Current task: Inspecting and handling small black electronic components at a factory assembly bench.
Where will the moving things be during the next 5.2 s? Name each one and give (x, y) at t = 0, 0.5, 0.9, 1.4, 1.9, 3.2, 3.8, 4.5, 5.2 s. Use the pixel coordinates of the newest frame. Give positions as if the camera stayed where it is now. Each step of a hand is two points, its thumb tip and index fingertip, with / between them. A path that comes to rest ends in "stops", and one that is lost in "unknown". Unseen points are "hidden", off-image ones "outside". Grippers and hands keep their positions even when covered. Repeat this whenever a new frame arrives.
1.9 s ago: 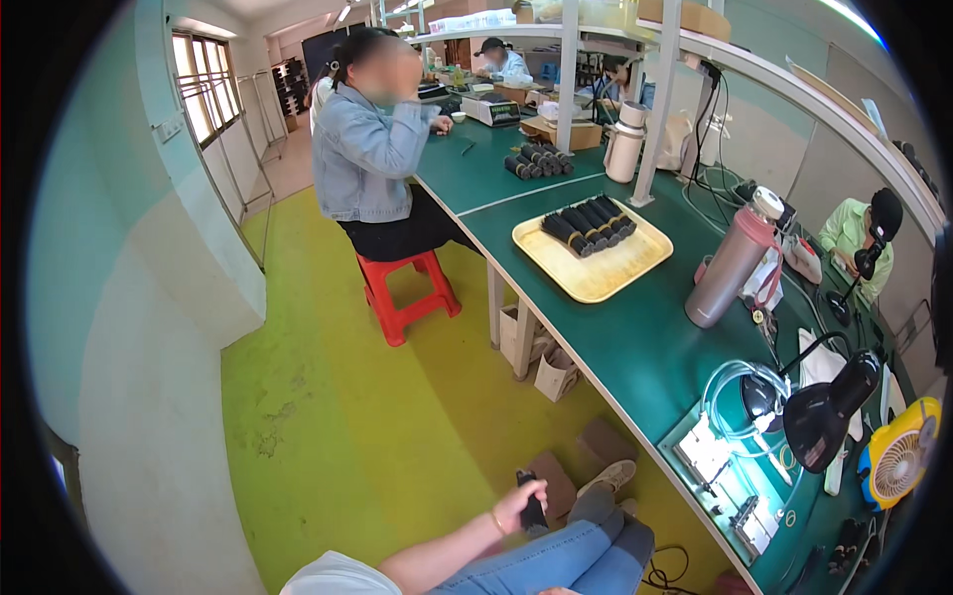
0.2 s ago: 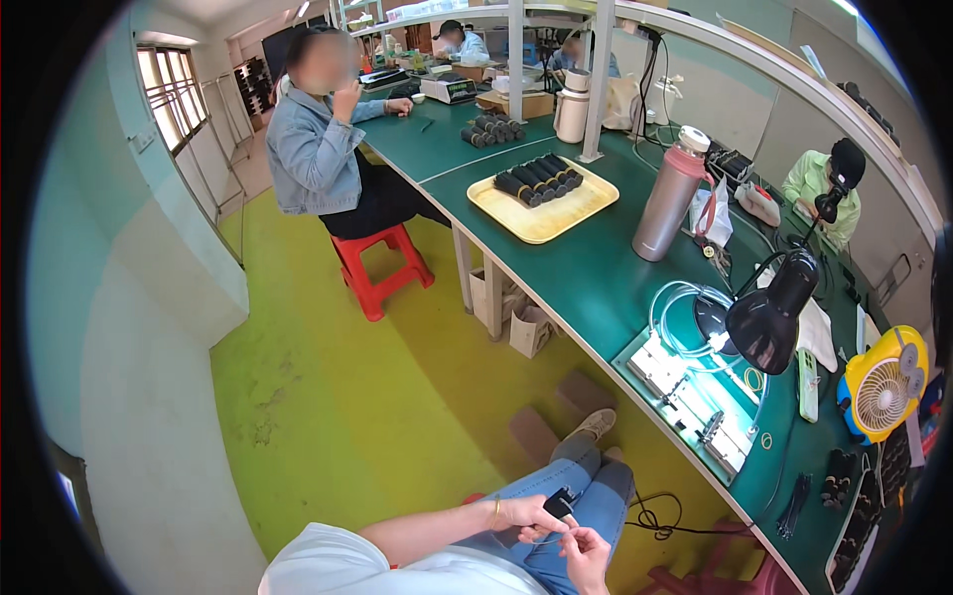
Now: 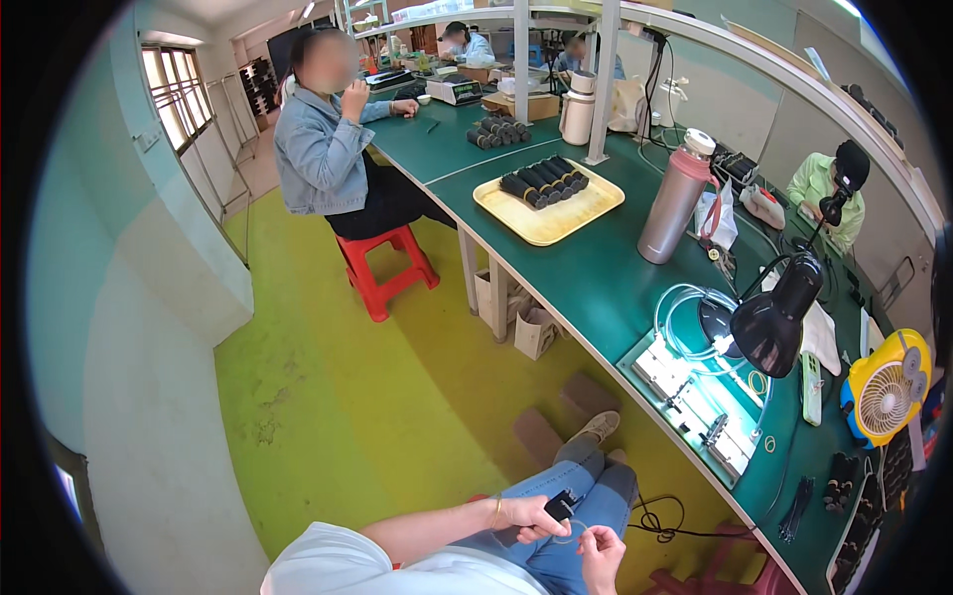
bundle of black wires: (552, 512) (553, 507) (549, 504) (546, 508) (535, 501) (542, 501) (534, 498) (531, 500) (550, 499)
yellow rubber band: (573, 531) (586, 525) (587, 522) (584, 523) (752, 494) hidden (788, 427) (780, 429) (780, 429)
left hand: (568, 531)/(564, 534) (567, 528)/(566, 530) (566, 523)/(572, 523) (564, 525)/(574, 525) (555, 501)/(565, 505) (568, 500)/(573, 502) (555, 494)/(561, 498) (551, 495)/(558, 497) (570, 488)/(570, 488)
right hand: (587, 532)/(583, 533) (610, 525)/(603, 530) (606, 525)/(600, 529) (601, 528)/(594, 533) (758, 495)/(764, 495) (771, 446)/(776, 444) (793, 437)/(796, 439) (781, 437)/(779, 432) (628, 533)/(629, 517)

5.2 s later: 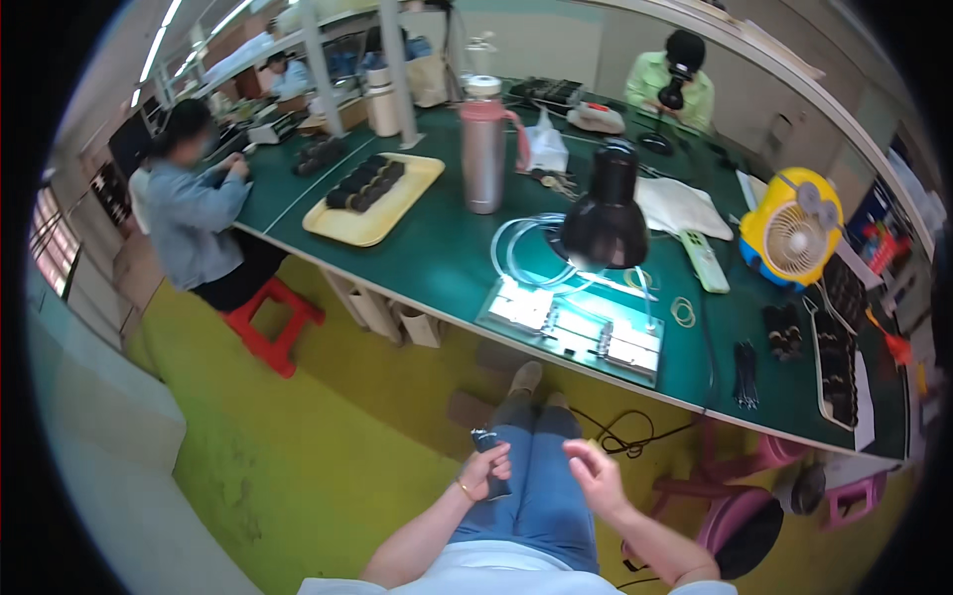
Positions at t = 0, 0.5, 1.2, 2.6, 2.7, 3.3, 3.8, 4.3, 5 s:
bundle of black wires: (491, 464) (495, 469) (522, 518) (595, 521) (598, 518) (588, 492) (582, 475) (532, 491) (521, 517)
left hand: (504, 446)/(504, 446) (510, 461)/(508, 461) (537, 544)/(531, 541) (409, 561)/(401, 559) (432, 580)/(426, 576) outside (600, 569)/(607, 567) (548, 510)/(548, 500) (538, 526)/(540, 519)
right hand: (571, 463)/(565, 448) (556, 463)/(520, 458) (513, 513)/(493, 511) (595, 494)/(582, 491) (601, 490)/(587, 488) (580, 471)/(571, 468) (566, 468)/(558, 467) (521, 476)/(513, 469) (521, 480)/(515, 476)

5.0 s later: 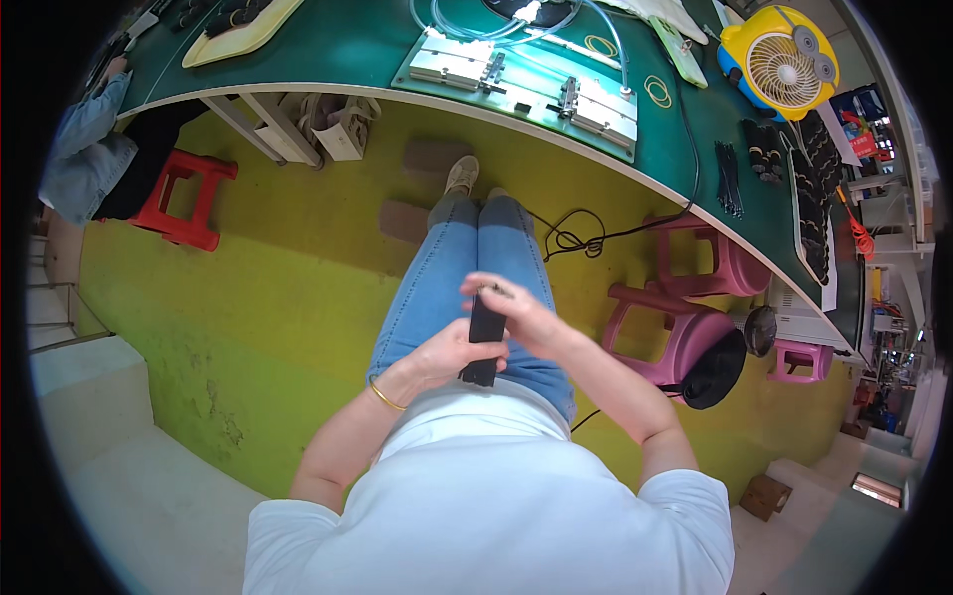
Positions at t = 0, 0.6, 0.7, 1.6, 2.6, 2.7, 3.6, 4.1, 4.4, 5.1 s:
bundle of black wires: (484, 339) (482, 376) (483, 369) (491, 191) (490, 160) (490, 160) (483, 165) (492, 165) (482, 161) (495, 173)
left hand: (506, 350)/(507, 340) (505, 378)/(507, 372) (501, 378)/(504, 372) (521, 197)/(524, 185) (522, 162)/(517, 164) (522, 162)/(517, 164) (513, 166)/(519, 149) (519, 164)/(524, 152) (512, 166)/(517, 153) (523, 172)/(527, 161)
right hand: (479, 290)/(470, 286) (451, 342)/(441, 334) (455, 323)/(441, 316) (520, 160)/(511, 172) (526, 122)/(511, 133) (526, 123)/(510, 133) (522, 122)/(507, 135) (527, 121)/(512, 133) (518, 118)/(503, 131) (529, 133)/(520, 141)

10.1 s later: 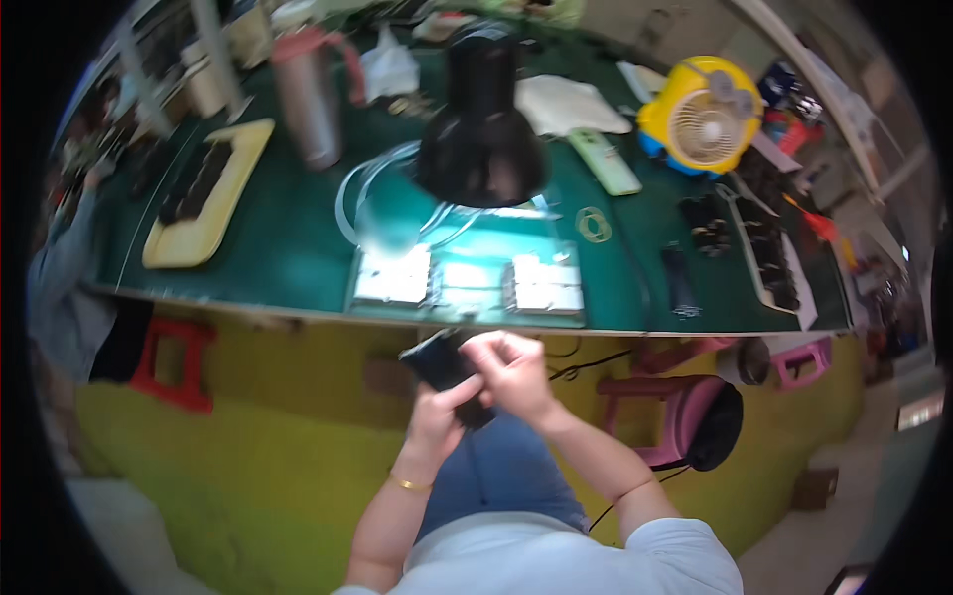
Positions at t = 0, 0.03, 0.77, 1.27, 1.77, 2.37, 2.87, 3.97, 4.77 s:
bundle of black wires: (450, 378) (448, 377) (438, 381) (443, 380) (449, 384) (452, 385) (455, 387) (418, 372) (432, 369)
left hand: (465, 381)/(464, 365) (469, 378)/(468, 363) (468, 378)/(460, 357) (466, 377)/(463, 360) (472, 378)/(468, 358) (475, 382)/(472, 364) (477, 383)/(473, 363) (452, 371)/(447, 351) (460, 366)/(457, 348)
right hand: (458, 349)/(452, 357) (464, 345)/(457, 354) (460, 338)/(452, 350) (459, 337)/(453, 352) (469, 341)/(461, 355) (473, 343)/(467, 358) (475, 343)/(467, 358) (443, 324)/(430, 336) (458, 325)/(445, 334)

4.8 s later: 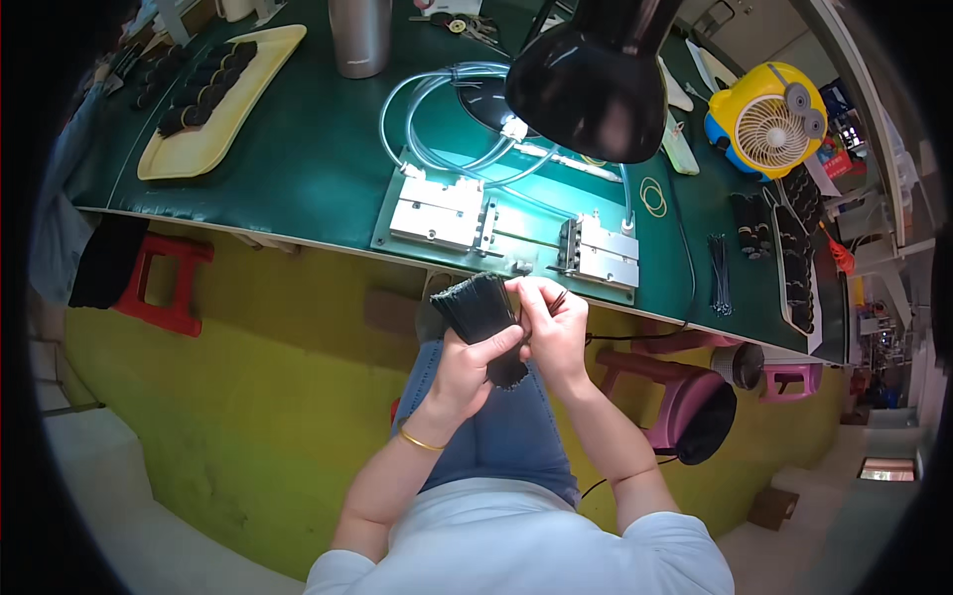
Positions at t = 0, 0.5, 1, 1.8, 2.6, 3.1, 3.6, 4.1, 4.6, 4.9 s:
bundle of black wires: (484, 327) (482, 335) (480, 329) (479, 336) (484, 332) (486, 333) (479, 335) (479, 328) (505, 339) (531, 336)
left hand: (517, 331)/(516, 309) (516, 338)/(512, 317) (514, 332)/(511, 317) (516, 339)/(513, 318) (518, 333)/(515, 331) (521, 337)/(520, 315) (518, 341)/(514, 315) (517, 331)/(515, 305) (541, 338)/(544, 316) (563, 339)/(569, 317)
right hand: (525, 285)/(507, 291) (520, 293)/(501, 299) (524, 285)/(504, 295) (516, 289)/(504, 307) (524, 283)/(505, 299) (525, 281)/(510, 308) (527, 285)/(507, 299) (517, 276)/(503, 294) (553, 287)/(544, 317) (573, 298)/(564, 323)

